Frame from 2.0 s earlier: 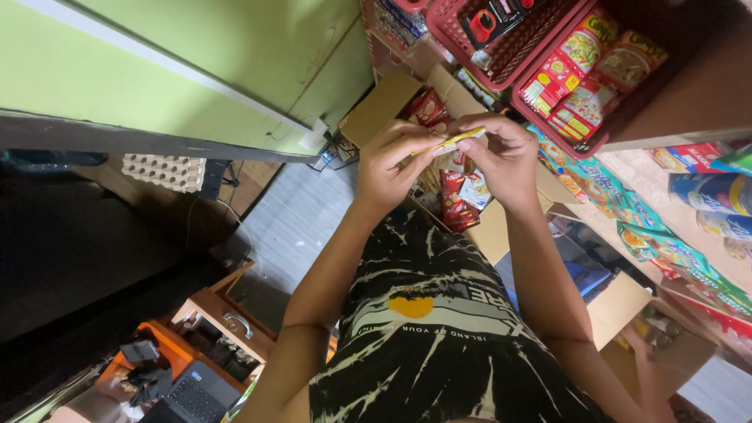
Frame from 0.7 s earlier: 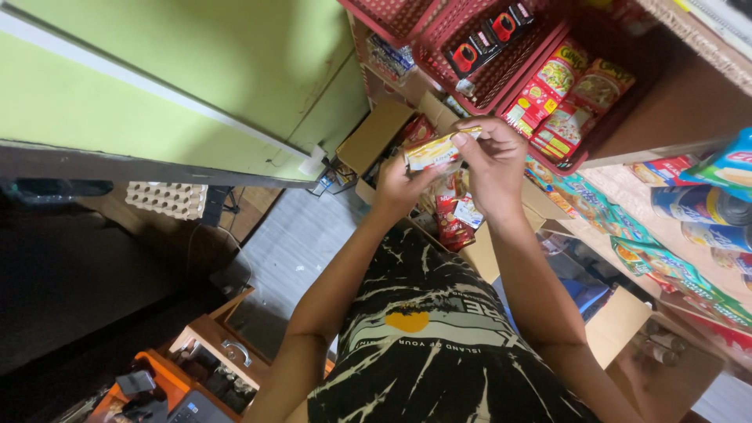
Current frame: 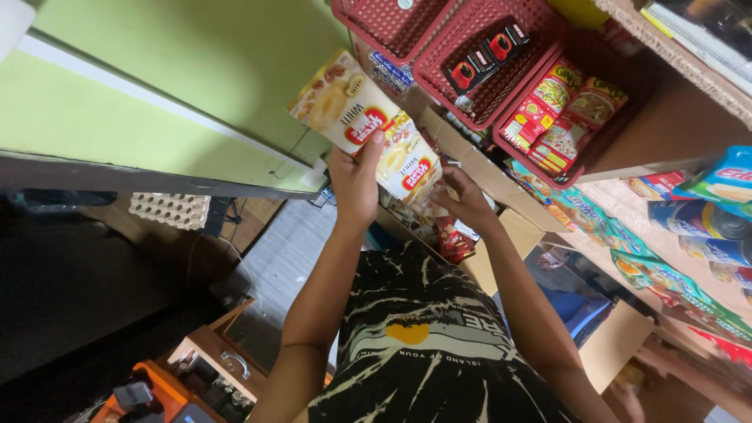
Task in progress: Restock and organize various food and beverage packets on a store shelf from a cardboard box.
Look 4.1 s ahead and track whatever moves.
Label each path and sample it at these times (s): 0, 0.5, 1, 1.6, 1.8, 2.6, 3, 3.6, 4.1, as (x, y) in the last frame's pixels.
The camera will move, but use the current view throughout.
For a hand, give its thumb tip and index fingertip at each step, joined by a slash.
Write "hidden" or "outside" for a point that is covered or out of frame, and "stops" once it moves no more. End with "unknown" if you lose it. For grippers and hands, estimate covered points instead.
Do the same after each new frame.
strip of Great Taste White coffee sachets: (382, 141) (358, 141) (367, 151) (426, 172) (428, 184) (439, 201) (445, 203) (408, 162) (377, 149)
left hand: (376, 135)/(373, 124) (336, 128)/(334, 116) (340, 130)/(346, 118) (427, 173)/(418, 160) (422, 175)/(416, 152) (433, 211)/(417, 155) (430, 221)/(427, 169) (402, 163)/(404, 153) (362, 132)/(356, 116)
right hand: (431, 197)/(431, 175) (435, 204)/(434, 185) (450, 207)/(445, 192) (453, 176)/(452, 172) (450, 181)/(455, 148) (454, 180)/(445, 169) (454, 185)/(444, 172) (425, 186)/(424, 180) (421, 226)/(427, 194)

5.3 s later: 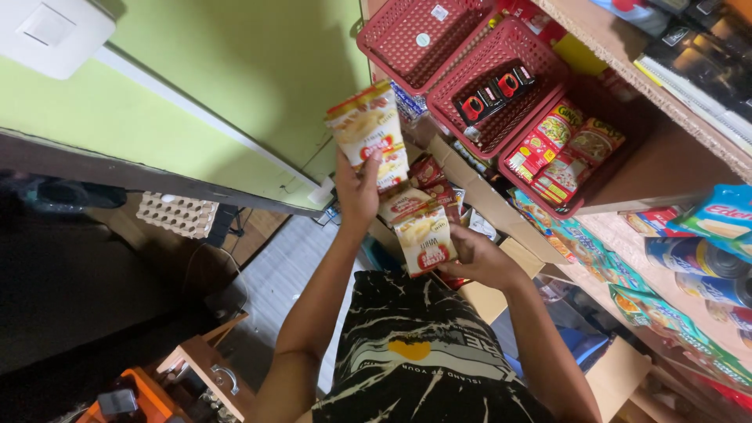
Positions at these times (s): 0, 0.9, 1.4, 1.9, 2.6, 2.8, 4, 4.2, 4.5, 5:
strip of Great Taste White coffee sachets: (391, 174) (423, 175) (437, 191) (426, 184) (416, 169) (406, 168) (423, 191) (420, 213) (412, 215) (404, 204)
left hand: (376, 154)/(360, 135) (405, 175)/(402, 154) (413, 195)/(419, 171) (431, 198)/(419, 180) (408, 170)/(382, 139) (396, 168)/(372, 139) (429, 217)/(381, 163) (415, 215)/(383, 147) (413, 224)/(409, 179) (404, 194)/(390, 158)
right hand: (439, 268)/(428, 232) (450, 224)/(467, 171) (460, 178)/(465, 166) (454, 180)/(460, 157) (416, 211)/(443, 170) (406, 214)/(427, 180) (430, 189)/(438, 157) (425, 211)/(421, 177) (420, 232)/(414, 194) (426, 225)/(425, 228)

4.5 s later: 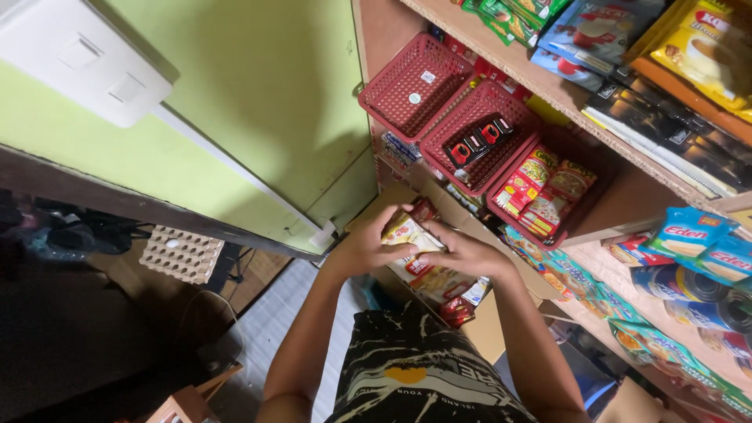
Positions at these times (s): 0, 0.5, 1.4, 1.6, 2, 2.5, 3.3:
strip of Great Taste White coffee sachets: (414, 244) (405, 235) (448, 221) (438, 228) (441, 241) (450, 234) (449, 226)
left hand: (415, 251)/(410, 210) (406, 225)/(393, 192) (415, 268)/(410, 216) (420, 242)/(410, 194) (425, 229)/(421, 200) (435, 239)/(422, 202) (442, 252)/(426, 216)
right hand: (421, 261)/(415, 225) (427, 256)/(425, 259) (448, 223)/(459, 208) (433, 235)/(454, 209) (446, 231)/(462, 205) (465, 212)/(471, 202) (480, 200)/(473, 192)

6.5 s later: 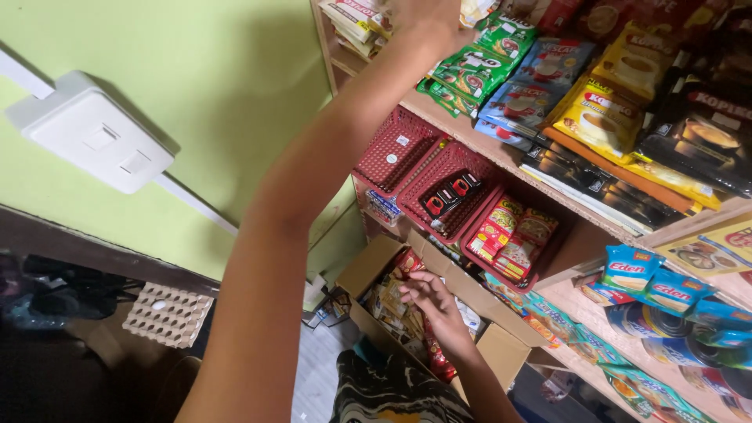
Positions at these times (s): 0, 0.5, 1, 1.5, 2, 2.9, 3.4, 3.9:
strip of Great Taste White coffee sachets: (470, 12) outside (468, 2) (438, 16) hidden hidden hidden hidden
strip of red Nescafe coffee sachets: (425, 317) (425, 317) (425, 317) (425, 317) (425, 317) (425, 317) (425, 317) (421, 298)
left hand: (474, 35)/(449, 3) (487, 14)/outside (450, 78)/(457, 14) (424, 56)/(425, 10) unknown
right hand: (414, 292)/(408, 277) (410, 294)/(404, 281) (409, 295)/(403, 284) (400, 305)/(395, 295) (428, 306)/(423, 293) (442, 321)/(440, 314) (453, 330)/(455, 315) (457, 328)/(457, 318)

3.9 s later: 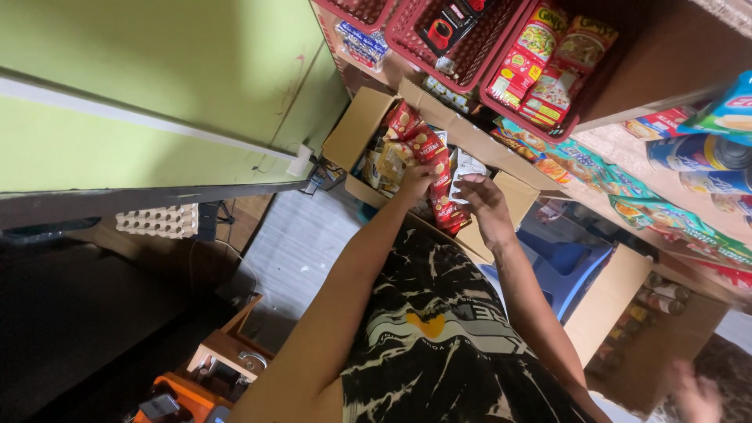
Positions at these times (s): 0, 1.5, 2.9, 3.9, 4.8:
strip of red Nescafe coffee sachets: (432, 162) (433, 195) (412, 173) (427, 170) (406, 174)
left hand: (440, 177)/(436, 170) (365, 137)/(363, 122) (393, 131)/(382, 107) (389, 133)/(394, 134) (407, 141)/(401, 128)
right hand: (464, 189)/(463, 179) (435, 200)/(429, 192) (424, 181)/(421, 140) (442, 133)/(438, 122) (439, 157)/(448, 119)

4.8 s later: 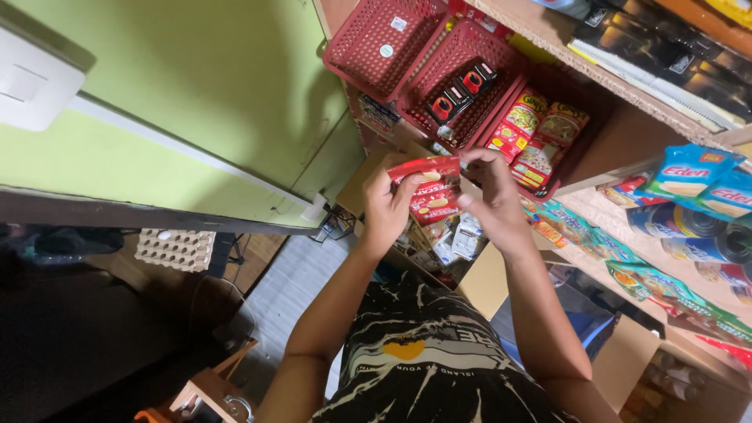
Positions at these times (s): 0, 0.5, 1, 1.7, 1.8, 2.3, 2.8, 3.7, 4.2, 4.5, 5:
strip of red Nescafe coffee sachets: (430, 188) (458, 148) (470, 138) (420, 190) (419, 192) (412, 173) (410, 185) (370, 161) (395, 190) (422, 202) (426, 210)
left hand: (426, 177)/(422, 166) (441, 204)/(418, 159) (443, 206)/(439, 185) (382, 177)/(418, 173) (381, 180)/(417, 174) (401, 178)/(400, 147) (389, 169)/(390, 151) (341, 141)/(314, 114) (366, 179)/(360, 147) (410, 201)/(407, 171) (420, 204)/(416, 183)
right hand: (454, 193)/(463, 162) (456, 168)/(457, 155) (463, 163)/(476, 137) (436, 211)/(431, 193) (442, 212)/(434, 195) (450, 208)/(442, 174) (415, 210)/(423, 184) (419, 254)/(412, 235) (452, 197)/(437, 197) (461, 183)/(439, 175) (446, 187)/(438, 156)

